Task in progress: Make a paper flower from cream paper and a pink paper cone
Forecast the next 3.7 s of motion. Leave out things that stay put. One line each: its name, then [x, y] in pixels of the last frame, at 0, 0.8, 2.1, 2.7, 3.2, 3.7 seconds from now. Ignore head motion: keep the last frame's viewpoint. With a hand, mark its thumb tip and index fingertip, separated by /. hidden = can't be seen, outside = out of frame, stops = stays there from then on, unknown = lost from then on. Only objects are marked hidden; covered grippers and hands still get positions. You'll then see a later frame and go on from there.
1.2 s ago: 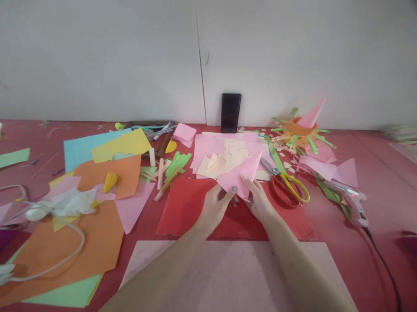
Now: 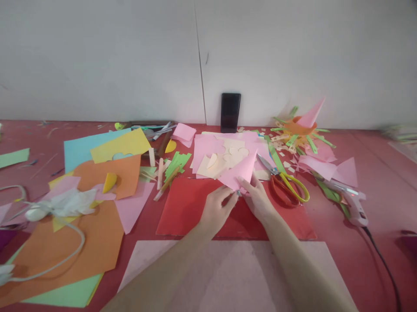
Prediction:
left hand: [236, 193]/[238, 202] [241, 195]/[240, 200] [236, 187]/[238, 194] [237, 188]/[240, 199] [238, 188]/[241, 195] [239, 189]/[243, 196]

